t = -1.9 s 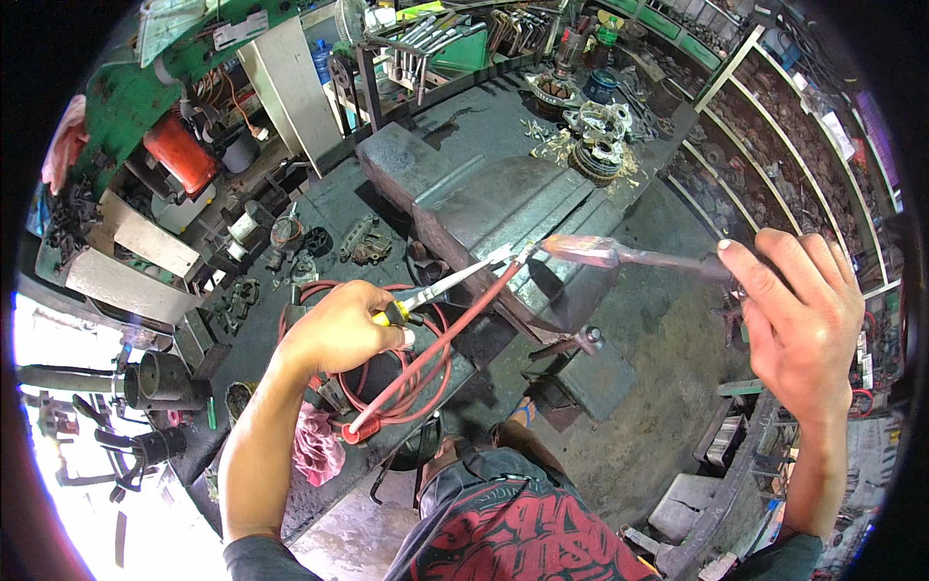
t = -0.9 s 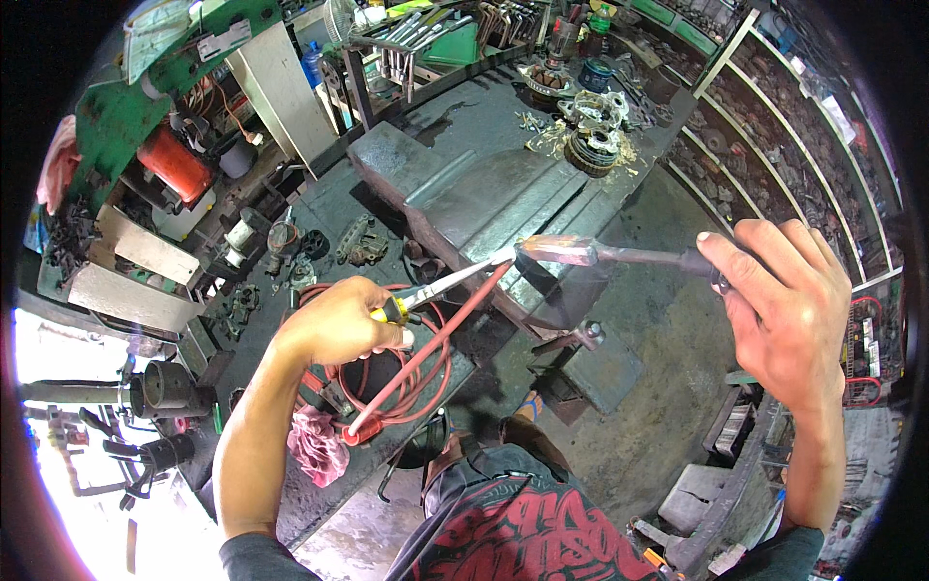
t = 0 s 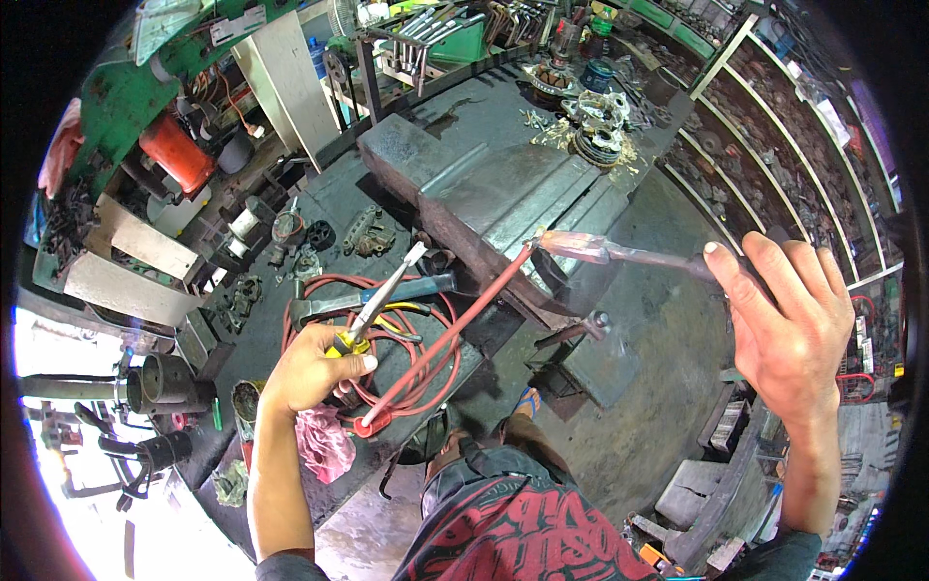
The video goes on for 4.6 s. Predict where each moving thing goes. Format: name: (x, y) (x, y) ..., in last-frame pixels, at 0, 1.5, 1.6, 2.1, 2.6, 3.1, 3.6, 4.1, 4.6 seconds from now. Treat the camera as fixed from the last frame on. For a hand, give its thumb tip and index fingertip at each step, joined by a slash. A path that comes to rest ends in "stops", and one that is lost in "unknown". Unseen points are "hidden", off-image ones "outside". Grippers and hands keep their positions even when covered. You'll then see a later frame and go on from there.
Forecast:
yellow-handled long-nose pliers: (363, 320) (358, 345) (356, 344) (373, 309) (388, 295) (350, 295) (264, 388) (227, 422) (220, 393)
large copper-tipped soldering iron: (660, 260) (601, 221) (608, 217) (673, 255) (665, 288) (633, 311) (648, 307) (652, 301) (668, 313)
left hand: (374, 365)/(365, 362) (372, 390)/(363, 396) (371, 387)/(362, 393) (379, 360)/(369, 360) (390, 346)/(380, 347) (357, 346)/(349, 350) (296, 406)/(299, 415) (242, 440)/(240, 435) (243, 399)/(248, 404)
right hand: (746, 301)/(725, 252) (687, 238)/(650, 189) (700, 232)/(666, 186) (761, 297)/(743, 251) (723, 332)/(725, 294) (670, 366)/(671, 339) (665, 366)/(658, 343) (661, 372)/(654, 344) (667, 388)/(667, 361)

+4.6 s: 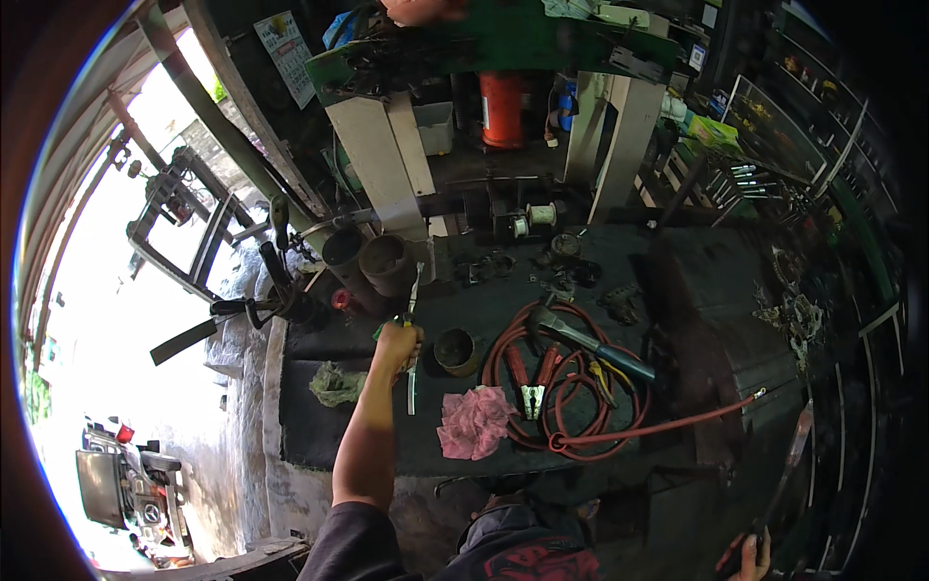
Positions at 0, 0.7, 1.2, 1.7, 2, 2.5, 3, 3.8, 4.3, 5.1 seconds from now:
yellow-handled long-nose pliers: (408, 315) (408, 325) (410, 354) (417, 374) stops
large copper-tipped soldering iron: (781, 487) (770, 488) (769, 491) (780, 493) (791, 485) (766, 510) (738, 534) (672, 466) (808, 439) (695, 526)
red jumper cable: (581, 411) (581, 411) (581, 411) (581, 411) (581, 411) (581, 411) (581, 411) (603, 392) (605, 387) (566, 407)
steel vise handle: hidden hidden hidden hidden hidden hidden hidden (664, 461) (782, 437) hidden
left hand: (418, 335)/(419, 343) (414, 337)/(415, 344) (419, 369)/(397, 359) (382, 333)/(377, 328) (334, 230)/(320, 227) (280, 236)/(286, 237) (286, 239)/(290, 237) (662, 417)/(655, 401) (676, 410)/(669, 395) (580, 425)/(575, 446)
right hand: (752, 535)/(758, 520) (743, 532)/(751, 519) (747, 532)/(747, 517) (746, 524)/(739, 513) (753, 526)/(747, 517) (749, 535)/(743, 528) (747, 529)/(743, 524) (673, 467)/(669, 463) (792, 441)/(778, 444) (663, 567)/(663, 561)

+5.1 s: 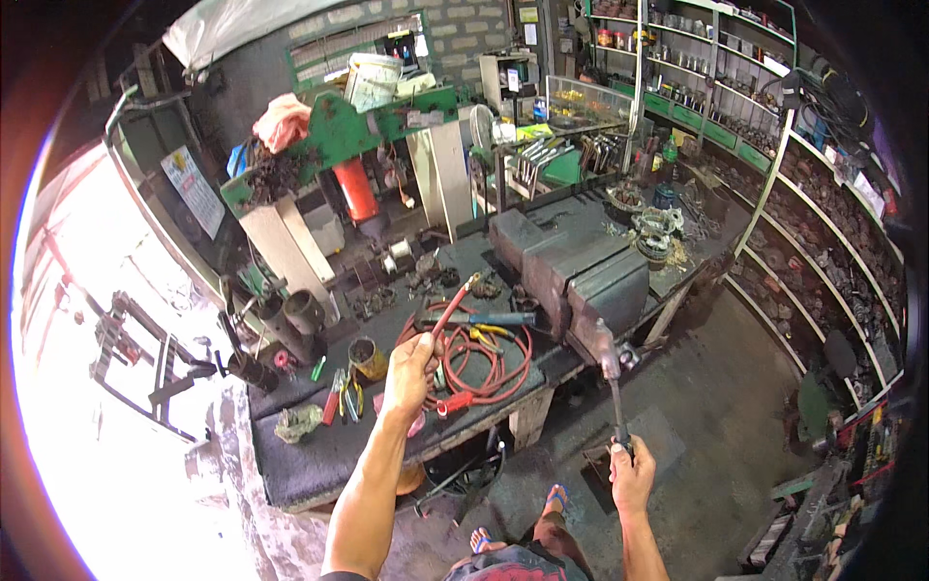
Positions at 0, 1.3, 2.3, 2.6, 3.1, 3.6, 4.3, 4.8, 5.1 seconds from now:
large copper-tipped soldering iron: (617, 399) (577, 317) (575, 318) (576, 318) (575, 312) stops
red jumper cable: (450, 356) (474, 340) (479, 342) (479, 342) (478, 342) (474, 340) (482, 341) stops
left hand: (431, 333)/(441, 354) (465, 320)/(471, 345) (468, 318)/(472, 342) (468, 318)/(473, 343) (468, 316)/(475, 341) (464, 311)/(469, 335) (469, 316)/(477, 341) stops
right hand: (613, 448)/(615, 446) (621, 356)/(614, 318) (616, 356)/(609, 317) (616, 354)/(609, 315) (620, 351)/(612, 310) (612, 355)/(604, 314) (621, 344)/(610, 304) stops

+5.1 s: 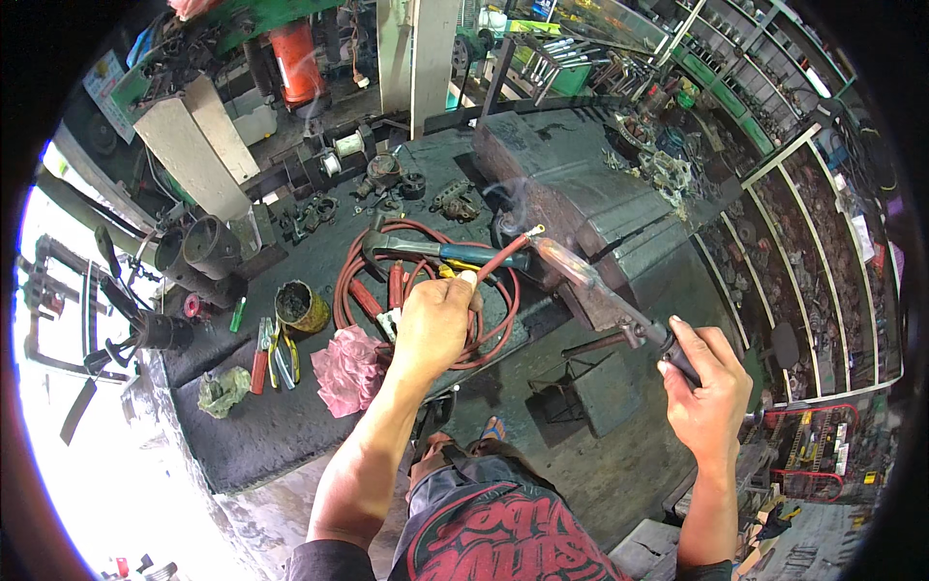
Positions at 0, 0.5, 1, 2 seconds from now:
large copper-tipped soldering iron: (621, 304) (629, 295) (637, 296) (588, 322)
left hand: (468, 272)/(471, 311) (476, 280)/(477, 311) (461, 272)/(467, 310) (439, 266)/(452, 303)
right hand: (671, 367)/(677, 322) (684, 357)/(687, 309) (680, 364)/(689, 315) (621, 389)/(617, 373)

